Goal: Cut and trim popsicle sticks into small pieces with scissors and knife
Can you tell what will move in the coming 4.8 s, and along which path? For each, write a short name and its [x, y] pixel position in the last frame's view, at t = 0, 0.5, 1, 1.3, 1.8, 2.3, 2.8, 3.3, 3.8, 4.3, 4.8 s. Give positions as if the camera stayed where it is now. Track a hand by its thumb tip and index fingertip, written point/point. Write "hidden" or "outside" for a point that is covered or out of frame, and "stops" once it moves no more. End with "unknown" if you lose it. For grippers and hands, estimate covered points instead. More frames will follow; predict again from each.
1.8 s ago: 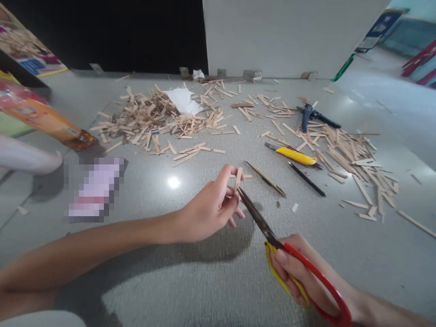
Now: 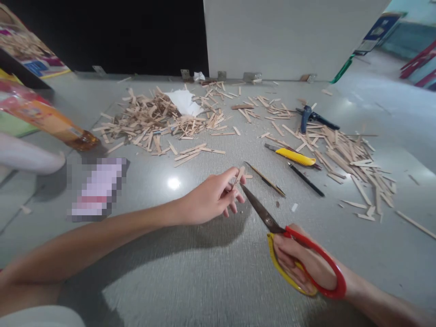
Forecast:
short popsicle stick piece: [238, 179] [239, 177] [241, 178] [242, 180] [239, 176] [240, 173] [240, 174] [242, 170] [242, 175] [239, 172] [240, 178]
left hand: [241, 191]/[242, 189] [246, 193]/[248, 185] [245, 195]/[247, 190] [243, 196]/[243, 195] [244, 190]/[245, 186] [237, 176]/[233, 193] [239, 172]/[227, 193] [235, 174]/[240, 186] [242, 178]/[233, 192] [237, 181]/[235, 189] [243, 177]/[226, 195]
right hand: [269, 232]/[293, 272] [272, 238]/[289, 276] [265, 231]/[291, 272] [266, 233]/[292, 280] [272, 227]/[290, 268] [272, 224]/[289, 268] [271, 226]/[287, 265] [272, 229]/[286, 261] [268, 229]/[286, 256] [267, 228]/[285, 256] [261, 235]/[287, 255]

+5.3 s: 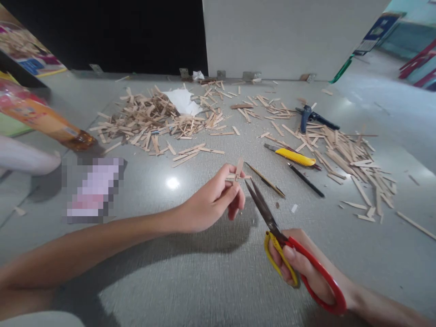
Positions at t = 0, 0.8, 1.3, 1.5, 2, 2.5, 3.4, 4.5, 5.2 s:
red and yellow handled scissors: [277, 235] [275, 240] [274, 242] [273, 244] [276, 241] [279, 226] [274, 239] [273, 240] [271, 244]
short popsicle stick piece: [238, 172] [241, 178] [241, 183] [241, 183] [242, 183] [240, 176] [235, 177] [239, 182] [237, 185]
left hand: [245, 184]/[244, 184] [248, 195]/[242, 189] [242, 200]/[242, 188] [243, 202]/[242, 190] [240, 203]/[245, 189] [236, 186]/[242, 184] [245, 190]/[245, 185] [245, 199]/[246, 186] [247, 207]/[243, 195]
right hand: [281, 244]/[283, 268] [272, 245]/[283, 277] [268, 244]/[283, 279] [266, 244]/[281, 276] [266, 242]/[292, 286] [270, 227]/[292, 269] [271, 248]/[285, 271] [262, 248]/[287, 276] [255, 249]/[284, 277]

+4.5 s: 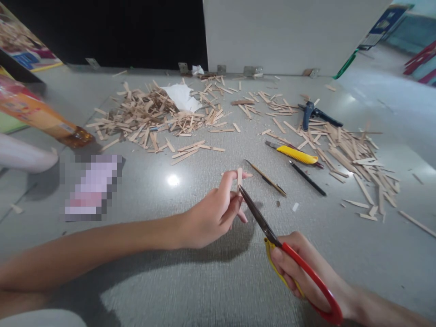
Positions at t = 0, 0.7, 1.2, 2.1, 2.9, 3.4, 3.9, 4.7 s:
red and yellow handled scissors: [275, 240] [272, 244] [279, 235] [275, 235] [274, 235] [277, 233] [281, 221] [282, 234]
short popsicle stick piece: [240, 181] [237, 184] [243, 180] [240, 176] [240, 179] [241, 181] [235, 171] [243, 170]
left hand: [246, 198]/[247, 184] [248, 206]/[243, 194] [243, 198]/[248, 186] [243, 192]/[247, 183] [245, 197]/[247, 190] [236, 195]/[246, 188] [238, 177]/[241, 182] [244, 184]/[248, 181]
right hand: [263, 248]/[287, 276] [256, 249]/[284, 276] [269, 234]/[295, 281] [273, 238]/[284, 268] [268, 235]/[287, 271] [271, 231]/[292, 275] [279, 219]/[290, 261] [288, 239]/[283, 270]

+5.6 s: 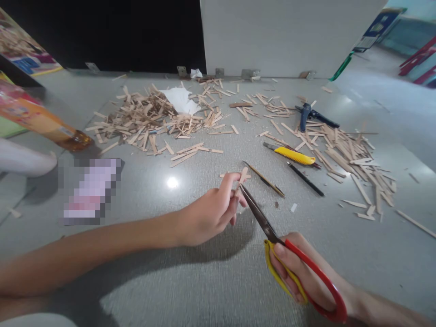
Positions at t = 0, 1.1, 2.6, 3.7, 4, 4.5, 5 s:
short popsicle stick piece: [243, 178] [244, 180] [240, 173] [242, 177] [243, 180] [239, 186] [238, 187]
left hand: [241, 199]/[244, 189] [238, 201]/[245, 191] [246, 185]/[241, 187] [248, 193]/[246, 186] [247, 200]/[245, 188] [244, 195]/[242, 189] [246, 196]/[240, 193]
right hand: [269, 238]/[285, 282] [265, 239]/[301, 292] [281, 247]/[283, 274] [278, 254]/[283, 276] [273, 247]/[283, 277] [270, 248]/[284, 275] [257, 250]/[285, 274]

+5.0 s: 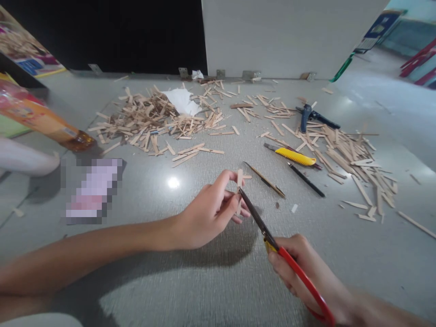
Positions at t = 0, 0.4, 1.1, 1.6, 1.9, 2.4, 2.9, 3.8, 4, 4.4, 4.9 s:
red and yellow handled scissors: [272, 242] [272, 244] [275, 246] [274, 246] [274, 246] [273, 246] [272, 245] [278, 236] [283, 234] [277, 231] [275, 237]
short popsicle stick piece: [239, 188] [239, 189] [239, 186] [239, 187] [240, 187] [239, 187] [240, 188] [240, 183] [240, 181] [238, 175] [241, 178]
left hand: [246, 196]/[241, 193] [247, 197]/[241, 192] [247, 196]/[244, 186] [249, 200]/[242, 190] [248, 201]/[243, 191] [246, 200]/[242, 192] [246, 204]/[243, 195] [237, 195]/[246, 185] [237, 191]/[244, 183] [246, 187]/[243, 181] [247, 192]/[246, 184]
right hand: [258, 251]/[286, 275] [256, 255]/[285, 276] [263, 258]/[290, 281] [260, 252]/[287, 282] [258, 253]/[285, 279] [262, 254]/[280, 277] [258, 251]/[279, 279] [269, 236]/[292, 279] [275, 236]/[299, 279] [282, 240]/[280, 272] [273, 243]/[282, 272]

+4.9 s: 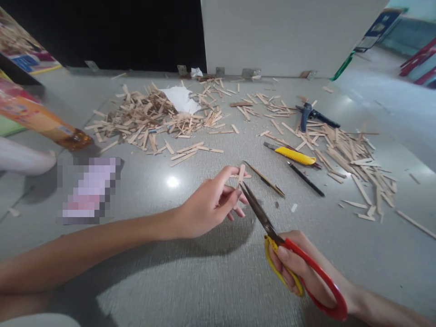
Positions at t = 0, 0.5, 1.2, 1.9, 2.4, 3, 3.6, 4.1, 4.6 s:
red and yellow handled scissors: [275, 237] [274, 238] [274, 235] [316, 175] [330, 165] [333, 166] stops
short popsicle stick piece: [240, 177] [240, 180] [240, 180] [238, 177] [236, 174] [232, 184] [231, 179] [235, 164] [236, 169]
thin brass-colored metal tool: [266, 180] [266, 180] [266, 180] [266, 180] [266, 180] [267, 182] [252, 180] [254, 188] [251, 190]
left hand: [246, 192]/[245, 184] [245, 196]/[245, 185] [243, 195]/[246, 185] [240, 180]/[230, 192] [236, 181]/[231, 178] [242, 187]/[225, 185] [234, 169]/[232, 173] [232, 176]/[231, 189] [232, 179]/[227, 196]
right hand: [273, 243]/[282, 271] [265, 240]/[279, 273] [265, 233]/[290, 277] [297, 174]/[318, 201] [321, 176]/[327, 185] [274, 190]/[263, 185] [262, 184]/[256, 187] [261, 195]/[246, 180] [259, 197]/[243, 182]

